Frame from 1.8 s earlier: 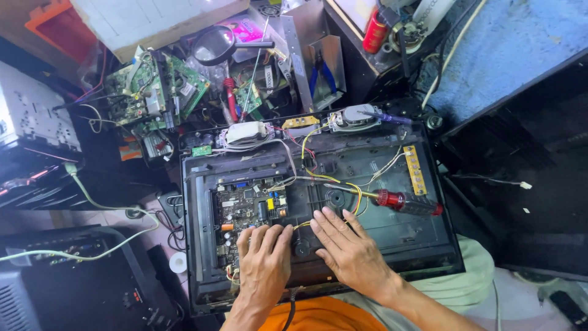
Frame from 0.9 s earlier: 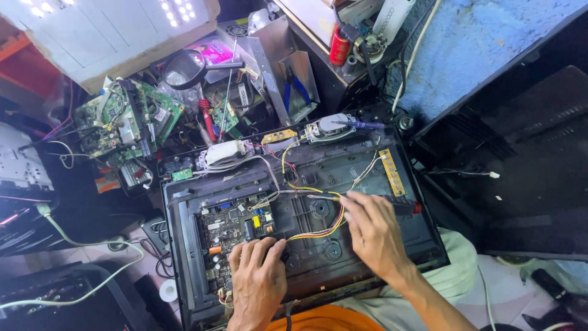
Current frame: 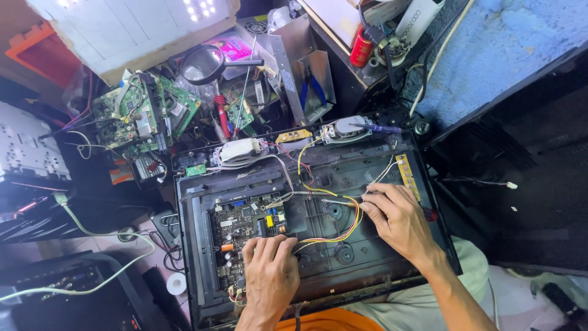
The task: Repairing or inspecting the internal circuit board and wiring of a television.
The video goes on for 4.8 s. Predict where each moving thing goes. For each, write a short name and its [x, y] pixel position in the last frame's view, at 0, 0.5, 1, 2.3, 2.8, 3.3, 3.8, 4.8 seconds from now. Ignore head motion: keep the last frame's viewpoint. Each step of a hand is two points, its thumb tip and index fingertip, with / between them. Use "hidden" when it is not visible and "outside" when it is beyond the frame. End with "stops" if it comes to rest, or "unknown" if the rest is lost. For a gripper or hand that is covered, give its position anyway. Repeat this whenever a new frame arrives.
yellow and red speaker wires: [356, 210] [342, 239] [355, 209] [354, 216] [349, 232] [356, 223] [356, 214] [337, 205]
right hand: [363, 206]/[364, 198] [302, 187]/[300, 176] [340, 175]/[335, 170] [361, 174]/[347, 162] [311, 196]/[321, 180] [318, 183]/[320, 181] [324, 169]/[319, 164] [346, 151]/[326, 136]

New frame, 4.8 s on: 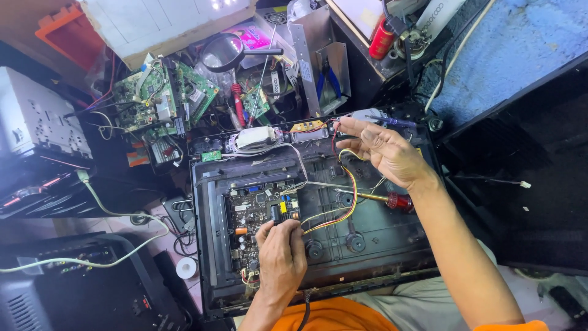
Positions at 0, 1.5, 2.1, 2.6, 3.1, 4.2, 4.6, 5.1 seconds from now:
yellow and red speaker wires: [355, 188] [360, 186] [341, 212] [348, 206] [356, 196] [362, 192] stops
black sleeved display cable: [306, 312] [306, 312] [306, 312] [306, 312] [306, 312] [306, 312] [306, 312] outside
left hand: [298, 231]/[300, 223] [229, 259]/[245, 255] [264, 254]/[259, 242] [301, 253]/[304, 232] [299, 249]/[305, 229] [282, 246]/[279, 231] [220, 296]/[216, 298] outside
right hand: [364, 137]/[343, 122] [346, 147]/[335, 135] [331, 230]/[324, 223] [331, 233]/[322, 221] [323, 237]/[316, 225] [315, 236]/[316, 231] [298, 237]/[295, 233] outside

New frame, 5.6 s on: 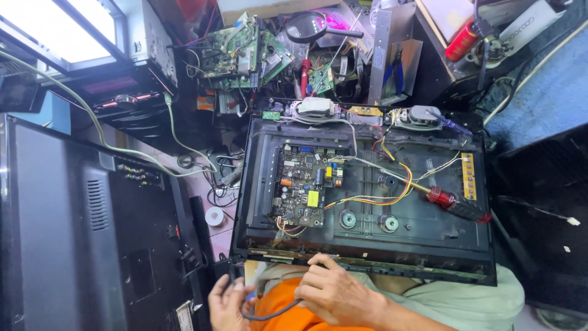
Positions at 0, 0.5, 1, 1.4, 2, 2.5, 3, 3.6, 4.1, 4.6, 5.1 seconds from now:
black sleeved display cable: [262, 317] [260, 285] [290, 172] [292, 169] [292, 165] [294, 166] [287, 174] [284, 173] [287, 172] [292, 167] [292, 169]
left hand: [239, 287]/[225, 280] [245, 241]/[237, 223] [304, 166]/[303, 157] [304, 161]/[305, 155] [297, 164]/[303, 156] [301, 163]/[307, 155] [282, 181]/[284, 174] [286, 189]/[287, 174] [288, 187]/[290, 173] [295, 173]/[294, 163] [295, 174]/[292, 164]
right hand: [301, 301]/[302, 298] [344, 236]/[341, 223] [340, 170]/[355, 134] [359, 159]/[350, 144] [371, 167]/[350, 148] [350, 169]/[355, 145] [354, 160]/[355, 141] [360, 159]/[361, 138] [357, 160]/[357, 136] [361, 157]/[368, 128] [356, 161]/[367, 125]

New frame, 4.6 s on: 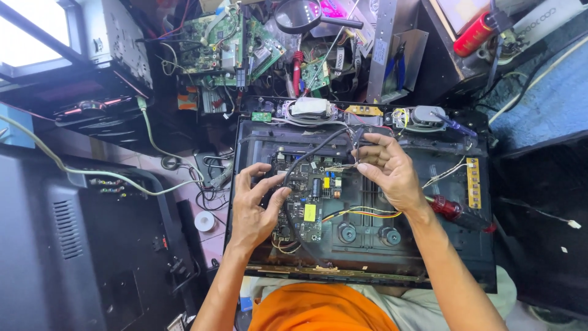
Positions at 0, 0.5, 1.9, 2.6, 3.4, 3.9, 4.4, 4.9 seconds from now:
left hand: [289, 189]/[286, 177] [288, 189]/[285, 178] [286, 189]/[285, 180] [304, 171]/[299, 149] [264, 162]/[275, 152] [294, 176]/[289, 168] [292, 172]/[291, 169] [291, 172]/[290, 169]
right hand: [360, 166]/[367, 134] [354, 171]/[365, 131] [356, 176]/[363, 135] [359, 174]/[367, 139] [356, 171]/[363, 134] [351, 173]/[364, 135] [351, 174]/[366, 143] [365, 162]/[364, 153]

